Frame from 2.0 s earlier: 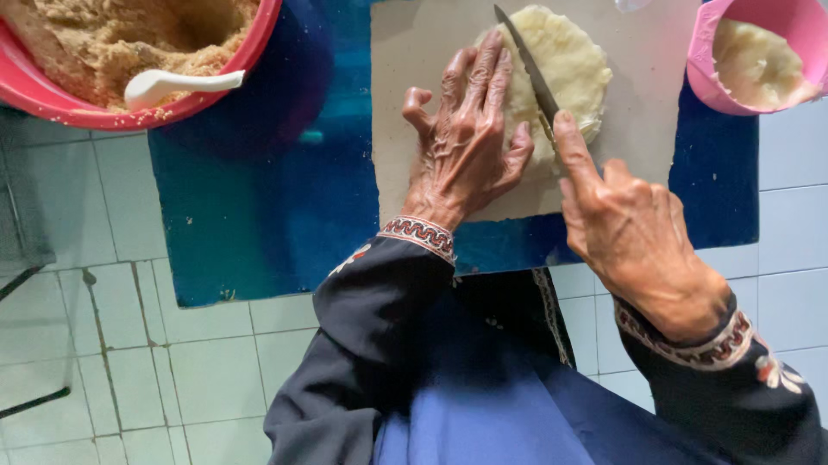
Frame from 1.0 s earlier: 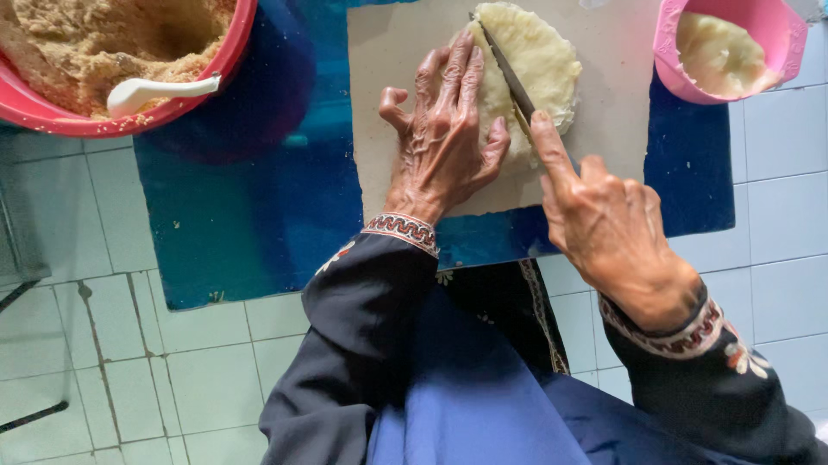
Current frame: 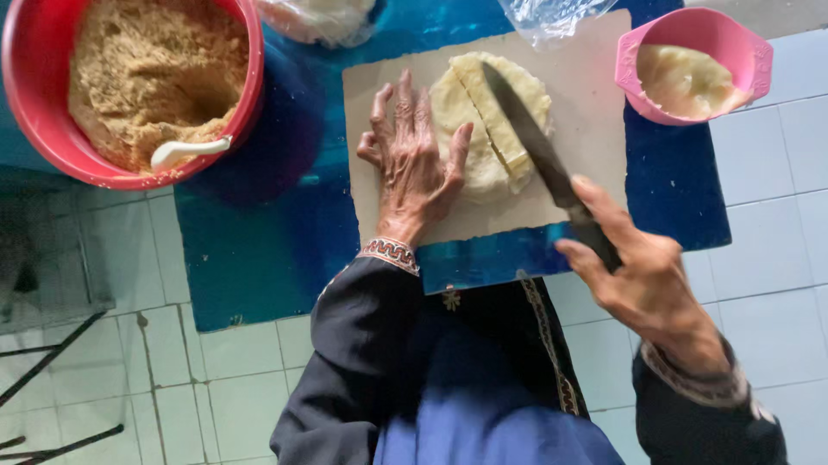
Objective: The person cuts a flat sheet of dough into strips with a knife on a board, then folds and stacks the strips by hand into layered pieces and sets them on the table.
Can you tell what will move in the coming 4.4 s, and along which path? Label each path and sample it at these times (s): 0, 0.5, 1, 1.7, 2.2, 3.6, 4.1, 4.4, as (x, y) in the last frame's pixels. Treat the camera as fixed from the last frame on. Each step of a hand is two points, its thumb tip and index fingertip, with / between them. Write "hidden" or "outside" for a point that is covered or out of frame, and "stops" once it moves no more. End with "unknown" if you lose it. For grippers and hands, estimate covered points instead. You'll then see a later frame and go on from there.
kitchen knife with dark handle: (551, 171) (536, 69) (538, 75) (537, 77) stops
cut stack of dough sheets: (466, 139) (466, 139) (466, 137) (468, 139) (468, 139) (465, 137) (445, 121) (431, 139)
left hand: (467, 134)/(421, 90) (458, 137)/(427, 98) (467, 124)/(442, 85) (468, 126)/(431, 95) (468, 127)/(437, 100) (461, 137)/(447, 90) (442, 130)/(428, 74) (424, 159)/(417, 102)
right hand: (568, 249)/(588, 184) (540, 145)/(556, 102) (538, 143)/(552, 101) stops

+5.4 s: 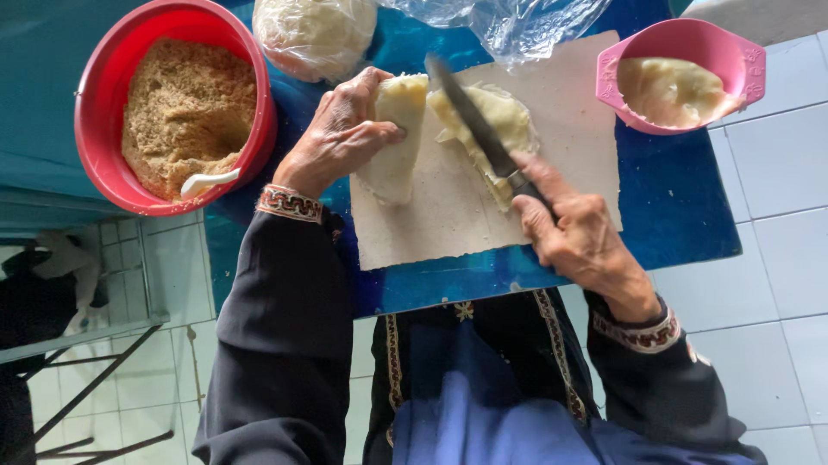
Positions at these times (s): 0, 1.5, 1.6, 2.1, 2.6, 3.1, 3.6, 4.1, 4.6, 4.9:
kitchen knife with dark handle: (495, 152) (454, 131) (438, 121) (444, 126) (444, 127) (444, 127) (463, 132) (491, 130) (445, 109) (455, 154)
cut stack of dough sheets: (395, 139) (387, 229) (381, 216) (389, 206) (392, 209) (375, 199) (380, 195) (391, 208) (386, 212) (377, 212)
left hand: (404, 128)/(397, 92) (378, 234)/(340, 186) (373, 221)/(327, 178) (431, 227)/(386, 183) (370, 202)/(361, 185) (418, 205)/(405, 183) (416, 236)/(414, 187) (393, 232)/(375, 179) (383, 222)/(361, 174) (385, 229)/(350, 178)
right hand: (521, 203)/(511, 153) (443, 228)/(463, 189) (431, 221)/(452, 180) (432, 214)/(446, 181) (433, 210)/(449, 178) (436, 208)/(450, 172) (434, 200)/(459, 172) (440, 217)/(464, 194) (433, 174)/(450, 155) (448, 219)/(475, 190)

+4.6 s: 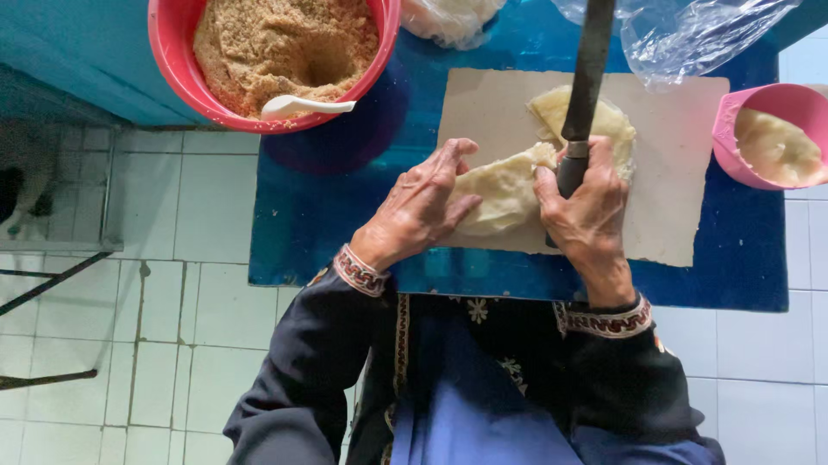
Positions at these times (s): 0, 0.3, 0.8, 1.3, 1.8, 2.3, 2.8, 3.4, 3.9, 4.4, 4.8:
kitchen knife with dark handle: (582, 103) (583, 151) (529, 234) (513, 228) (513, 229) (513, 226) (505, 216) (508, 217) (507, 219) (502, 209) (496, 196)
left hand: (481, 200)/(474, 145) (476, 208)/(458, 147) (470, 222)/(445, 150) (473, 221)/(447, 147) (470, 214)/(466, 178) (490, 221)/(487, 185) (486, 220)/(489, 186) (486, 223)/(490, 188) stops
right hand: (539, 166)/(571, 151) (553, 215)/(591, 192) (540, 296)/(550, 236) (527, 299)/(533, 245) (526, 304)/(533, 245) (524, 304)/(533, 245) (529, 299)/(521, 239) (535, 296)/(524, 237) (534, 303)/(523, 245) (534, 296)/(524, 238) (523, 281)/(518, 223)

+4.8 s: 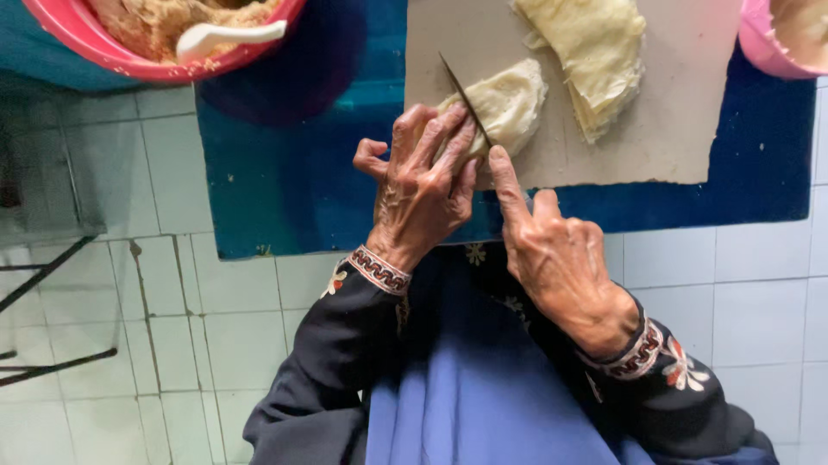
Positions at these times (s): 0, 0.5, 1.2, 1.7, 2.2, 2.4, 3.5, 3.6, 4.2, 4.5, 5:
kitchen knife with dark handle: (480, 127) (500, 163) (540, 235) (685, 154) (672, 127) (673, 122) (669, 123) (666, 122) (663, 124) (648, 127) (529, 126)
cut stack of dough sheets: (505, 106) (505, 106) (505, 106) (505, 106) (505, 106) (505, 106) (505, 106) (505, 106) (526, 115) (529, 126) (489, 117)
quarter wedge of dough sheets: hidden hidden (458, 137) (458, 143) (462, 158) (478, 142) (535, 105) (527, 104) (543, 106) (546, 119) (500, 111)
left hand: (469, 163)/(475, 123) (473, 166)/(471, 125) (474, 166)/(447, 108) (465, 154)/(435, 111) (460, 163)/(435, 144) (480, 138)/(453, 114) (527, 137)/(493, 95) (529, 126)/(486, 80) (550, 157)/(528, 99) (551, 166)/(533, 99) (510, 169)/(476, 50)
right hand: (519, 221)/(508, 157) (533, 254)/(522, 194) (573, 337)/(571, 271) (679, 220)/(728, 169) (680, 194)/(688, 145) (679, 192)/(688, 145) (680, 193)/(684, 144) (677, 191)/(683, 145) (674, 193)/(677, 149) (660, 197)/(668, 152) (548, 169)/(579, 105)

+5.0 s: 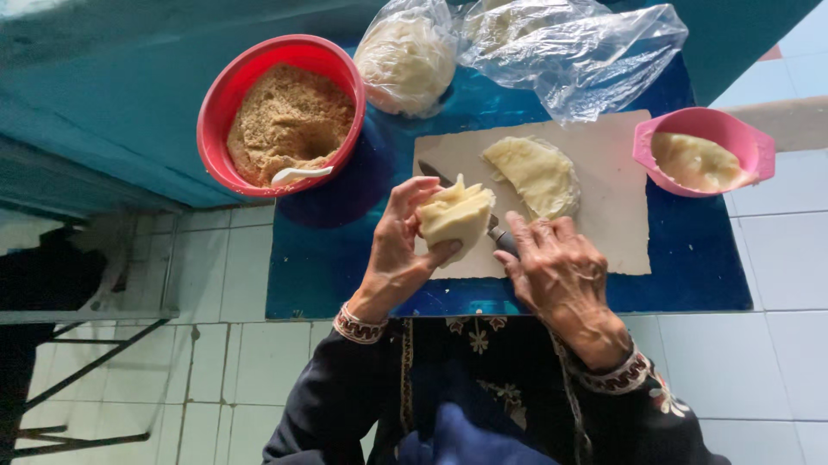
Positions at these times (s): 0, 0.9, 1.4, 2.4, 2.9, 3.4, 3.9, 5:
kitchen knife with dark handle: (492, 227) (476, 219) stops
half-round stack of dough sheets: (538, 176) (538, 176) (538, 176) (538, 176) (538, 176) (529, 170) (530, 171) (519, 168)
cut stack of dough sheets: (457, 220) (641, 96) (576, 40) hidden hidden hidden hidden hidden
quarter wedge of dough sheets: (453, 213) (630, 89) (565, 33) hidden hidden hidden hidden hidden
loose clear plastic bag: (569, 54) (569, 54) (506, 12) (486, 64) stops
left hand: (463, 250)/(434, 179) (507, 190)/(468, 131) (512, 198)/(486, 139) (485, 172)/(472, 130) (480, 167)/(465, 127) (483, 168)/(463, 127) (488, 170)/(467, 128) (491, 172)/(469, 133)
right hand: (500, 255)/(514, 212) (635, 74)/(637, 89) (563, 19)/(558, 21) (604, 112)/(602, 115) (536, 173)/(560, 151) (528, 182)/(558, 158) (530, 185)/(559, 167) (537, 231)/(524, 196)

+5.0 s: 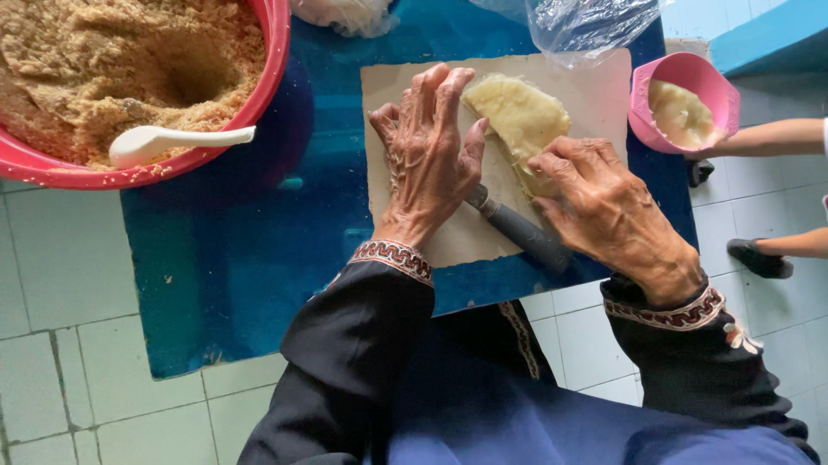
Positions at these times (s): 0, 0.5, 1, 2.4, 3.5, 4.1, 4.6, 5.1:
half-round stack of dough sheets: (523, 123) (526, 122) (532, 124) (601, 109) (390, 379) (398, 374) (429, 357) (452, 359)
left hand: (483, 127)/(466, 70) (484, 128)/(469, 72) (505, 173)/(505, 100) (480, 149)/(470, 113) (359, 332)/(411, 254) (365, 323)/(406, 253) (388, 331)/(419, 258) (388, 333)/(436, 269)
right hand: (544, 204)/(536, 162) (545, 209)/(535, 162) (551, 197)/(538, 161) (665, 60)/(639, 46) (425, 379)/(426, 341) (469, 341)/(460, 326) (526, 300)/(507, 287) (542, 306)/(539, 290)

